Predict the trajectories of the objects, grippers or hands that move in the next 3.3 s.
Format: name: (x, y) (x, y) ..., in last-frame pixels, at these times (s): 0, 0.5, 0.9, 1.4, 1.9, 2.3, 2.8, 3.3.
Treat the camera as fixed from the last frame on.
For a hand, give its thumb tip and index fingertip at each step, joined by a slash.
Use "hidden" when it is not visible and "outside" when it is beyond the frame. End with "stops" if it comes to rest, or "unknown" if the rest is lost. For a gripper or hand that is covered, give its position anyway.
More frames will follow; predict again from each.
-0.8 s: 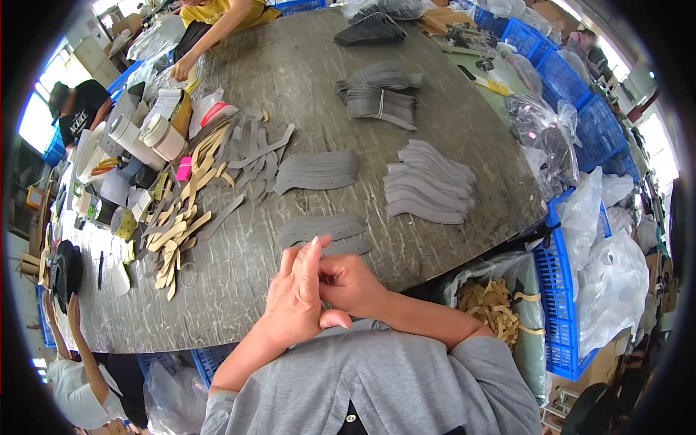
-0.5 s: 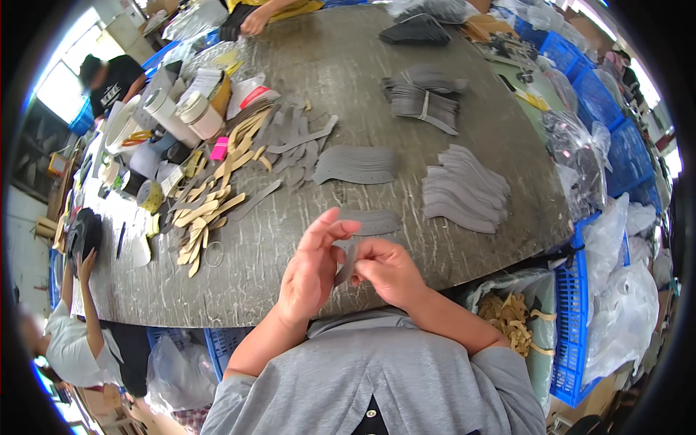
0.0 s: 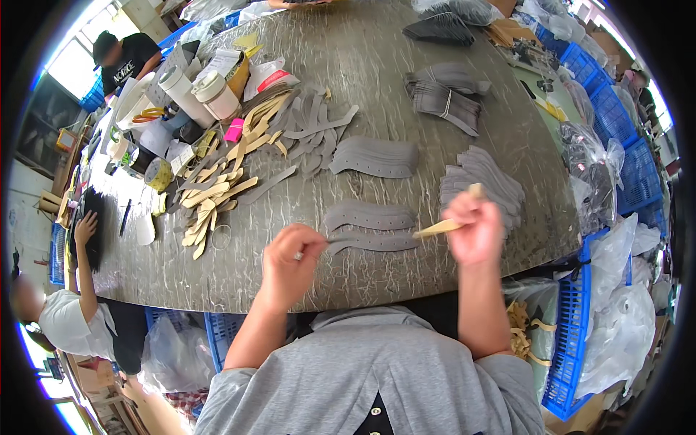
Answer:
tan backing paper strip: (449, 223) (434, 250) (425, 238) (421, 238) (423, 254) (424, 266) hidden hidden
left hand: (325, 246)/(323, 240) (333, 243)/(332, 242) (335, 241)/(332, 239) (335, 242)/(331, 240) (338, 243)/(331, 239) (347, 246)/(337, 234) (347, 252)/(341, 240) (339, 235)/(334, 227)
right hand: (477, 197)/(478, 207) (411, 238)/(416, 233) (409, 240)/(414, 236) (409, 240)/(414, 235) (404, 246)/(400, 237) (367, 260)/(363, 240) (420, 235)/(419, 227) (476, 208)/(481, 189)

